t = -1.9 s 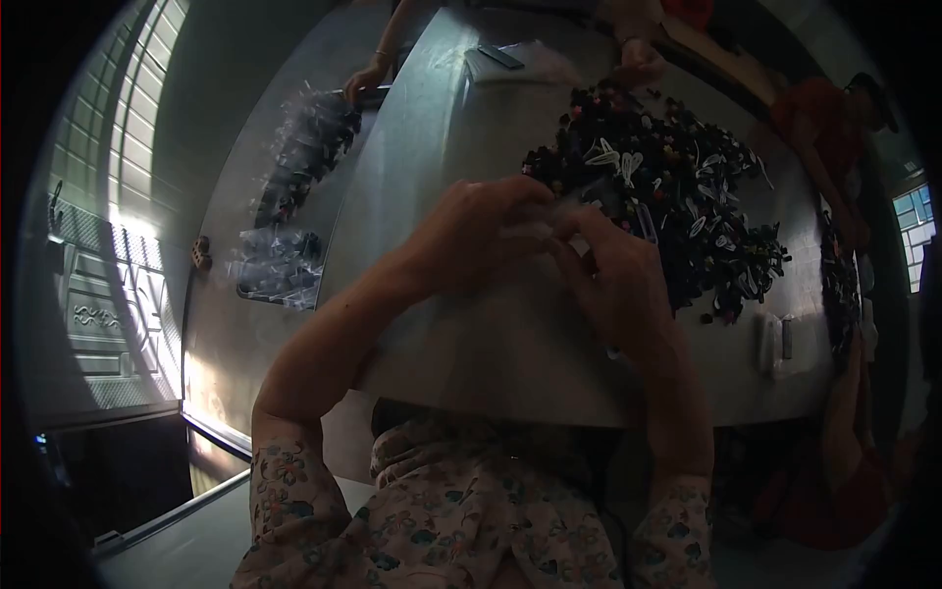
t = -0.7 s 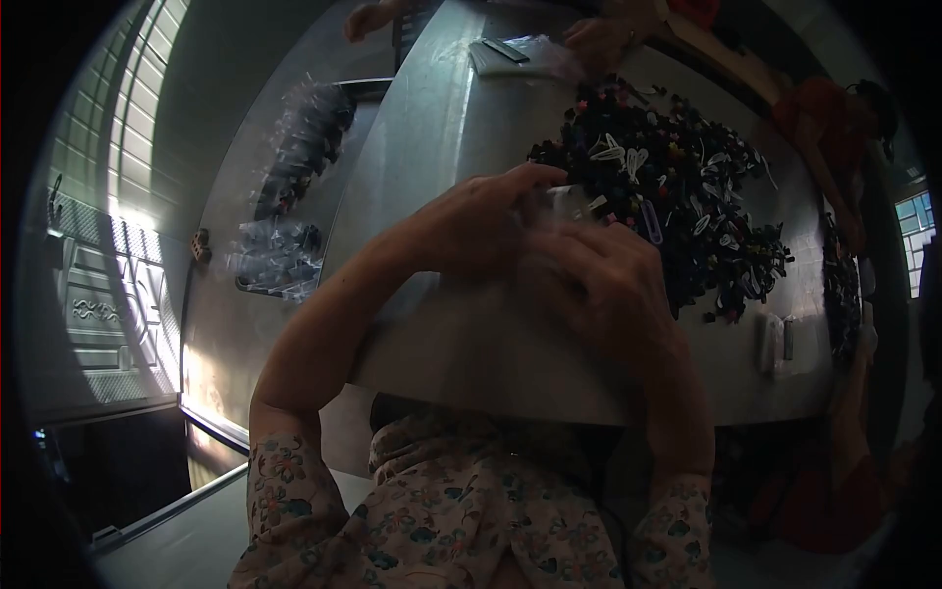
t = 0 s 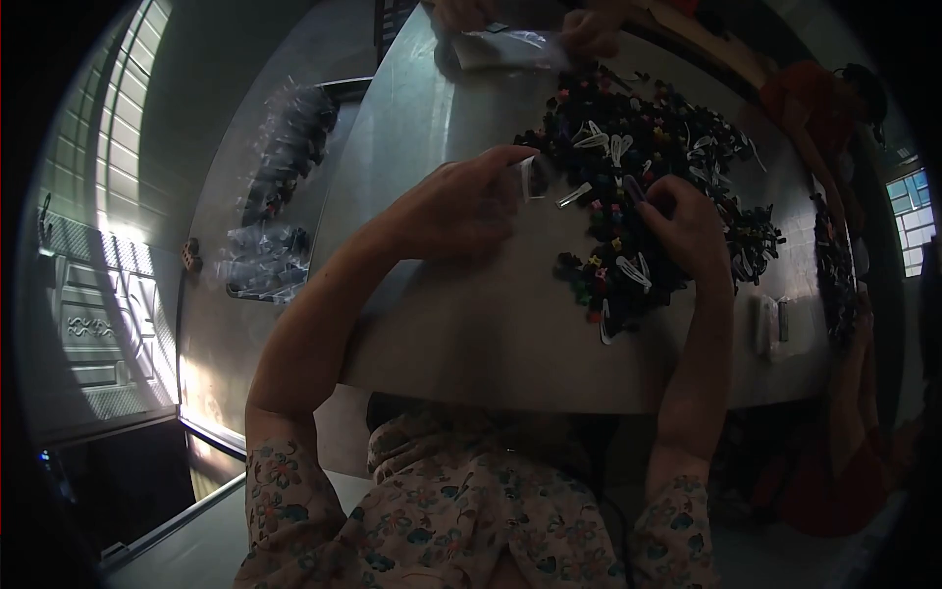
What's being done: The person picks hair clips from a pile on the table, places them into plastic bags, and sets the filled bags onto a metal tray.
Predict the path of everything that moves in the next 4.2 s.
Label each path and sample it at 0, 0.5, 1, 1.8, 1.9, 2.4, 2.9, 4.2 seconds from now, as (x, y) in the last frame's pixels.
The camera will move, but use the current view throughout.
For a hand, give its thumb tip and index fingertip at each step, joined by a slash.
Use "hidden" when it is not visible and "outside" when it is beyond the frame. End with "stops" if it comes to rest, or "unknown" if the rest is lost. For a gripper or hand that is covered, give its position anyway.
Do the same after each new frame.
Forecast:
clear plastic bag: (524, 180) (518, 174) (509, 164) (505, 163) (504, 161) (498, 159) (510, 158) (478, 142)
purple snap hair clip: (636, 191) (646, 165) (580, 123) (576, 117) (583, 113) (521, 148) (501, 160) hidden
left hand: (504, 230)/(532, 153) (501, 218)/(532, 145) (494, 203)/(510, 139) (494, 204)/(506, 139) (494, 204)/(504, 146) (494, 206)/(482, 173) (508, 218)/(523, 162) (499, 183)/(502, 122)
right hand: (642, 208)/(655, 204) (657, 175)/(658, 170) (591, 121)/(594, 123) (587, 125)/(594, 131) (596, 124)/(598, 131) (561, 159)/(566, 149) (519, 154)/(526, 145) (542, 193)/(552, 176)

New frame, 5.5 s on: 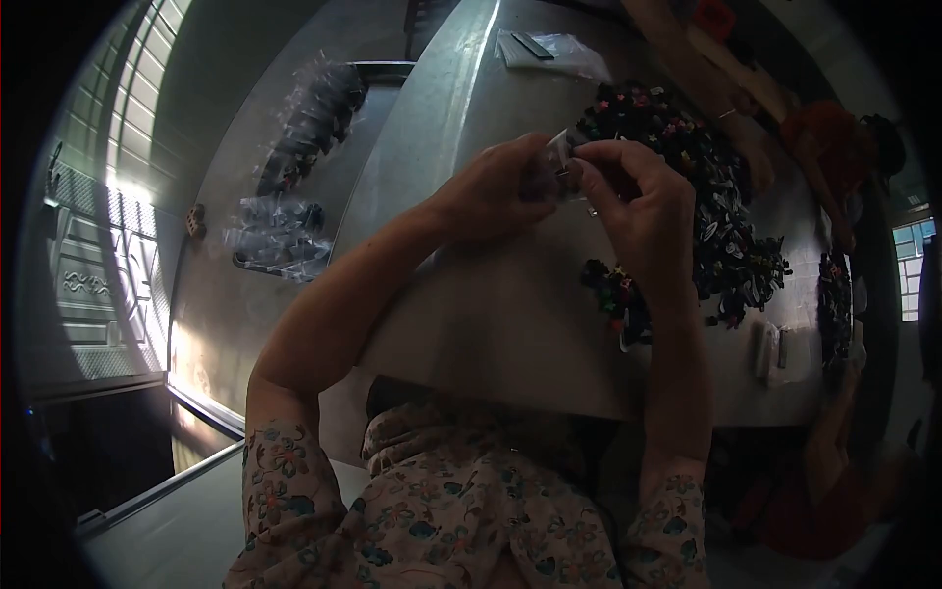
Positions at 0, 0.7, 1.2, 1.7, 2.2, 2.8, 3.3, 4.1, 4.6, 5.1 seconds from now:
clear plastic bag: (553, 165) (526, 140) (535, 147) (555, 162) (551, 170) (566, 165) (561, 167) (282, 152) (285, 195) (279, 162)
left hand: (550, 204)/(552, 163) (540, 180)/(546, 128) (537, 179)/(521, 157) (549, 201)/(553, 152) (565, 210)/(572, 156) (542, 138)/(547, 138) (555, 142)/(547, 122) (270, 137)/(271, 135) (305, 206)/(296, 206) (282, 169)/(263, 156)
right hand: (578, 173)/(586, 156) (563, 198)/(576, 184) (590, 175)/(597, 162) (573, 176)/(583, 152) (580, 183)/(574, 163) (600, 149)/(598, 142) (588, 155)/(575, 149) (596, 153)/(583, 151) (587, 157)/(575, 159) (599, 145)/(584, 143)

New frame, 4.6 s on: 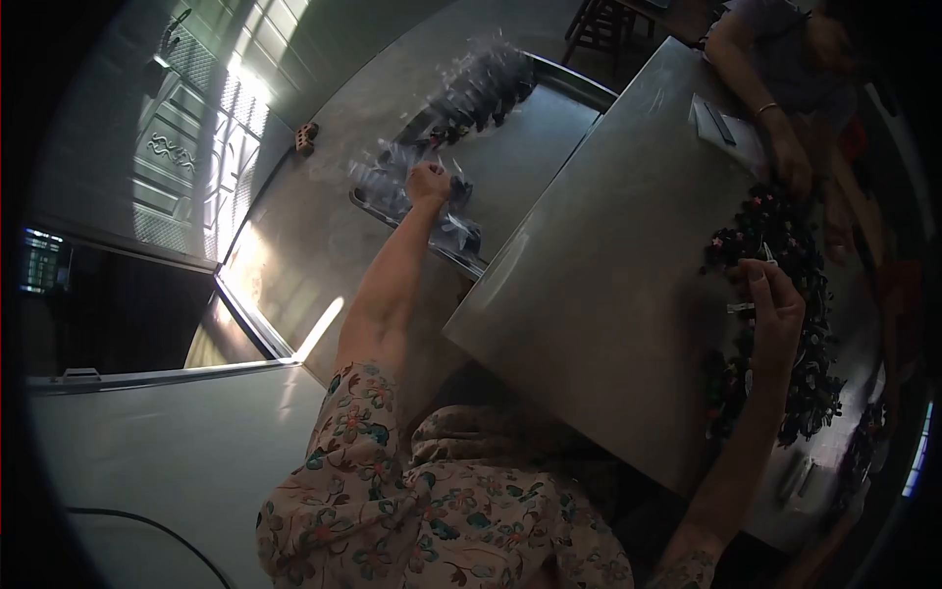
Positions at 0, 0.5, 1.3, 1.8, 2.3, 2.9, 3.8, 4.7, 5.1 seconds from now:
clear plastic bag: (431, 155) (448, 122) hidden hidden hidden hidden hidden hidden hidden
clear plastic bag: hidden hidden hidden (817, 490) (850, 485) (779, 280) (740, 284) (748, 295) (755, 291)
left hand: (448, 175)/(439, 171) (449, 131)/(432, 109) (719, 297)/(725, 290) (716, 298)/(721, 291) (737, 307)/(743, 292) (753, 296)/(753, 283) (744, 280)/(733, 285) (748, 296)/(747, 295) (746, 295)/(740, 296)
right hand: (756, 267)/(743, 261) (778, 270)/(765, 260) (836, 470)/(841, 468) (820, 486)/(829, 487) (859, 464)/(867, 464) (784, 290)/(790, 260) (740, 314)/(763, 291) (763, 313)/(773, 288) (786, 321)/(799, 303)

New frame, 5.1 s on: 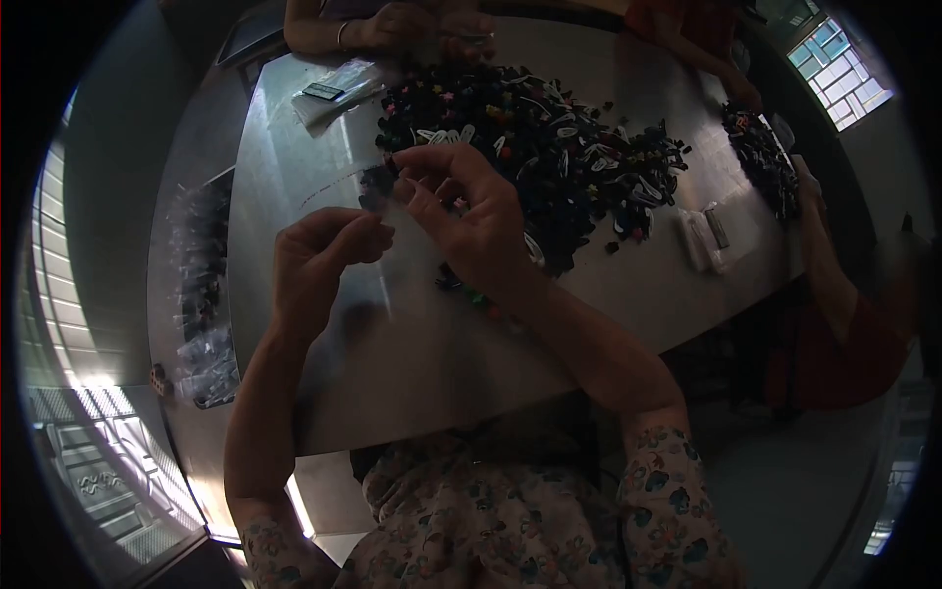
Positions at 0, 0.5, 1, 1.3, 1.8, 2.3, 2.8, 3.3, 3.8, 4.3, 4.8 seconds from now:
clear plastic bag: (356, 214) (353, 223) (359, 235) (368, 237) (371, 238) (361, 253) (370, 245) (361, 217) stops
left hand: (364, 221)/(375, 220) (372, 236)/(376, 227) (386, 249)/(382, 228) (375, 256)/(376, 237) (367, 257)/(368, 213) (382, 280)/(384, 195) (382, 276)/(374, 196) (369, 255)/(364, 193) (365, 250)/(362, 189) (368, 249)/(363, 192) (370, 257)/(360, 189)
right hand: (406, 193)/(401, 164) (382, 236)/(369, 200) (391, 235)/(391, 223) (382, 243)/(385, 222) (381, 258)/(377, 246) (375, 293)/(378, 286) (373, 289)/(373, 272) (456, 192)/(447, 181) (443, 212)/(437, 195) (451, 212)/(451, 199) (436, 170)/(429, 157)

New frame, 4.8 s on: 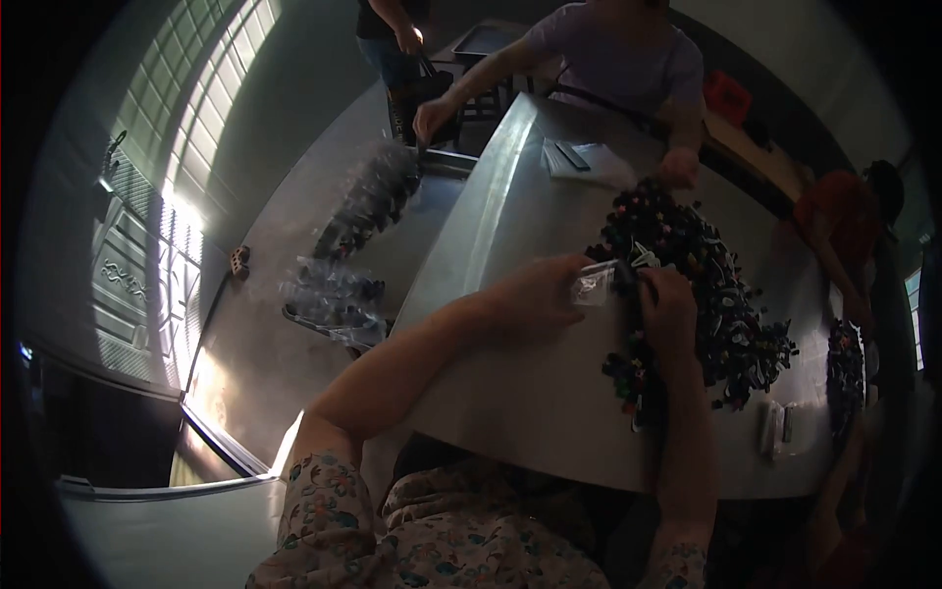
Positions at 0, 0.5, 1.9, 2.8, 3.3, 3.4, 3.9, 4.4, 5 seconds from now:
clear plastic bag: (593, 284) (591, 282) (588, 276) (571, 229) (570, 234) (570, 233) (574, 235) (580, 254) (586, 271)
small black claw clip: hidden hidden hidden hidden (599, 327) (599, 327) hidden hidden (615, 281)
left hand: (581, 319)/(598, 266) (583, 318)/(594, 270) (586, 319)/(597, 286) (583, 284)/(591, 247) (583, 283)/(593, 249) (584, 284)/(593, 250) (582, 285)/(591, 251) (583, 303)/(594, 264) (585, 315)/(597, 282)
right hand: (646, 285)/(646, 272) (645, 289)/(646, 280) (616, 283)/(615, 272) (648, 287)/(649, 272) (640, 307)/(639, 286) (640, 301)/(639, 284) (599, 317)/(605, 310) (596, 309)/(601, 304) (630, 296)/(631, 276)

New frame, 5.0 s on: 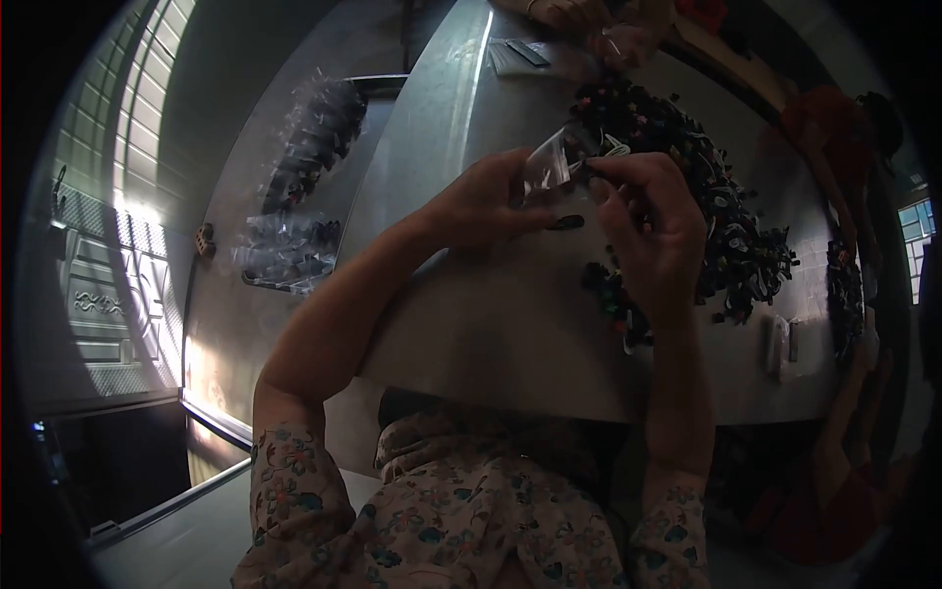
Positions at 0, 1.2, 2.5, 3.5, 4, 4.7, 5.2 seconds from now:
clear plastic bag: (546, 168) (495, 115) (536, 160) (552, 182) (572, 177) (559, 198) (517, 144)
left hand: (551, 221)/(562, 181) (521, 181)/(550, 138) (543, 217)/(557, 169) (558, 248)/(580, 209) (561, 197)/(563, 163) (554, 171)/(554, 165) (491, 117)/(485, 115)
right hand: (602, 191)/(601, 164) (580, 223)/(575, 217) (619, 182)/(628, 158) (575, 206)/(568, 180) (591, 185)/(583, 172) (585, 184)/(576, 182) (598, 182)/(586, 178)

